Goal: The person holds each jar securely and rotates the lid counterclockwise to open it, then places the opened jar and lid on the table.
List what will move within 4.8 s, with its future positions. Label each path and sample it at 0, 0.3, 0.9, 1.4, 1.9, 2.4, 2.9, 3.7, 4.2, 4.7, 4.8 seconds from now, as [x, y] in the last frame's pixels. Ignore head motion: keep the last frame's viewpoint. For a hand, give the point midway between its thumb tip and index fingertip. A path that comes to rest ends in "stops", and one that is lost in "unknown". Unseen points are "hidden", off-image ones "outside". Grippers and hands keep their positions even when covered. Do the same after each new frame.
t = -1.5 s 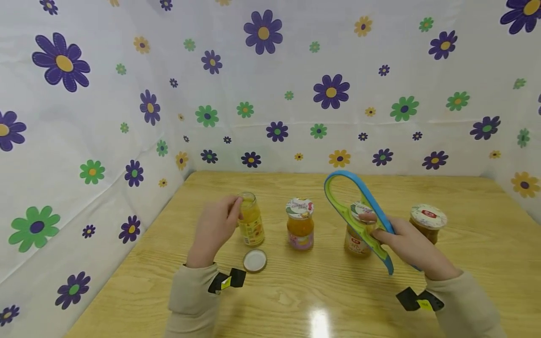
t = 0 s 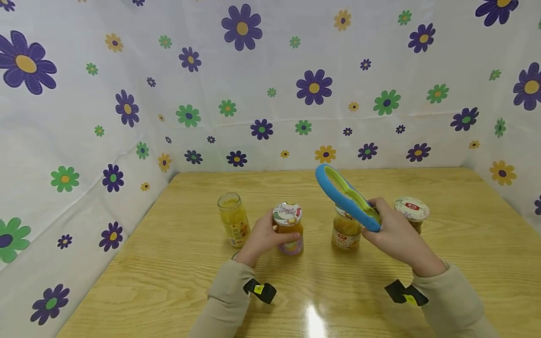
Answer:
blue and green jar opener: [352, 201] [351, 202] [342, 214] [333, 226] [328, 232] [327, 235] [326, 235] [323, 235] [321, 236] stops
orange jam jar with purple label: [290, 235] [291, 236] [299, 244] [300, 247] [303, 250] [304, 252] [304, 253] [302, 252] [300, 254] stops
white patterned jar lid: [287, 212] [288, 214] [296, 222] [300, 222] [303, 226] [303, 228] [303, 227] [301, 227] [298, 229] stops
left hand: [284, 218] [285, 219] [293, 229] [299, 233] [302, 235] [302, 236] [302, 236] [300, 233] stops
right hand: [349, 213] [349, 214] [344, 220] [340, 230] [336, 233] [335, 235] [339, 236] [339, 241] [339, 245] stops

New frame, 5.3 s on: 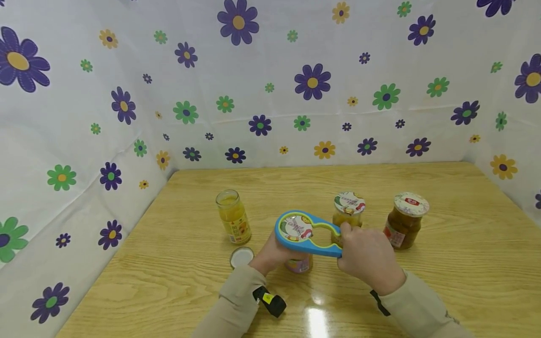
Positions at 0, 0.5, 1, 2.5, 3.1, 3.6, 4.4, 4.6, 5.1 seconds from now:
blue and green jar opener: [319, 235] [318, 235] [318, 235] hidden [318, 236] [318, 236] [321, 241] [322, 243] [324, 248]
orange jam jar with purple label: [298, 253] [297, 253] [297, 254] [297, 255] [296, 255] [297, 256] [299, 264] [300, 266] [302, 272]
white patterned jar lid: [296, 227] [295, 227] [295, 227] [295, 228] [295, 229] [295, 231] [297, 238] [297, 240] [299, 247]
left hand: [297, 232] [297, 233] [297, 233] [296, 235] [296, 236] [295, 239] [297, 244] [297, 248] [299, 254]

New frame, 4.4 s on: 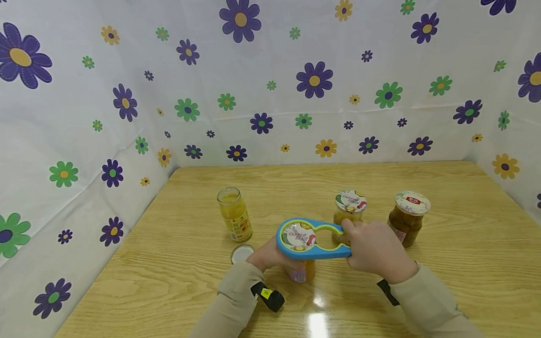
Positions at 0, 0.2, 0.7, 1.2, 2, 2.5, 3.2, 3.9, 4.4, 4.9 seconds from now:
blue and green jar opener: [322, 239] [323, 241] [325, 246] [326, 246] [330, 227] [331, 226] [329, 230] [327, 236] stops
orange jam jar with purple label: [300, 262] [301, 264] [303, 270] [304, 271] [309, 250] [310, 248] [307, 252] [305, 260] stops
white patterned jar lid: [298, 237] [298, 238] [300, 245] [301, 245] [308, 222] [308, 219] [306, 225] [303, 233] stops
left hand: [298, 242] [298, 246] [299, 252] [301, 253] [301, 228] [307, 225] [305, 230] [301, 238] stops
right hand: [340, 239] [340, 238] [341, 240] [341, 239] [344, 229] [343, 226] [344, 231] [340, 233] stops

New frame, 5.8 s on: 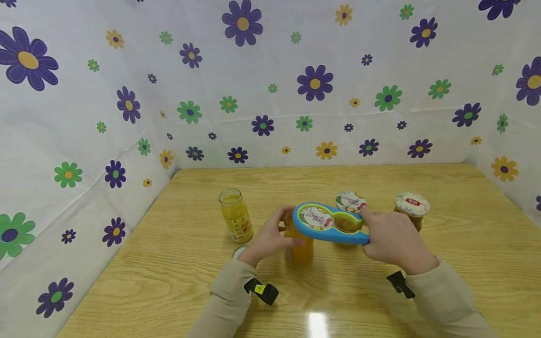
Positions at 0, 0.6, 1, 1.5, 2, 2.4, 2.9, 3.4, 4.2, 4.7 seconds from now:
blue and green jar opener: [338, 224] [333, 239] [325, 253] [321, 265] [318, 261] [319, 257] [320, 255] [321, 254] [320, 263] [319, 266]
orange jam jar with purple label: [299, 239] [291, 220] stops
white patterned jar lid: [315, 218] [310, 236] [303, 250] [300, 262] [297, 261] [298, 256] [297, 254] [300, 250] [300, 261] [300, 261]
left hand: [291, 220] [279, 209] stops
right hand: [353, 228] [347, 240] [338, 249] [336, 260] [331, 260] [328, 256] [326, 250] [325, 245] [323, 250] [323, 254]

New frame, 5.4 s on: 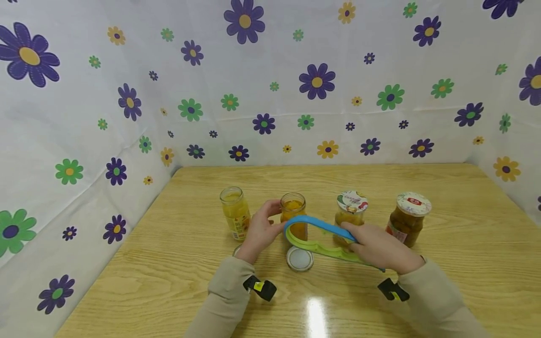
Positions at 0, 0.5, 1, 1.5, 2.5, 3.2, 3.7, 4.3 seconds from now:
blue and green jar opener: [325, 238] [329, 245] [325, 234] [327, 235] [357, 197] [364, 194] [361, 198] [355, 211]
left hand: [278, 208] [279, 208] [279, 208] [280, 208] [298, 211] [325, 212] [337, 209] [343, 215]
right hand: [333, 237] [334, 241] [330, 233] [330, 231] [363, 216] [365, 205] [364, 207] [358, 216]

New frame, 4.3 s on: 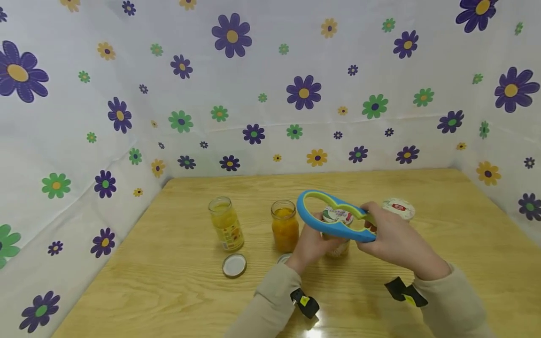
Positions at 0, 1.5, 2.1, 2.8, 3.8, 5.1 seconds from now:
blue and green jar opener: [341, 217] [356, 240] [356, 241] [354, 237] [330, 228] [331, 231]
yellow jam jar with patterned lid: [336, 233] [334, 257] [334, 257] [333, 252] [304, 233] [304, 235]
left hand: [331, 222] [323, 242] [324, 242] [329, 238] [312, 217] [312, 222]
right hand: [344, 222] [362, 240] [365, 243] [366, 240] [352, 234] [350, 239]

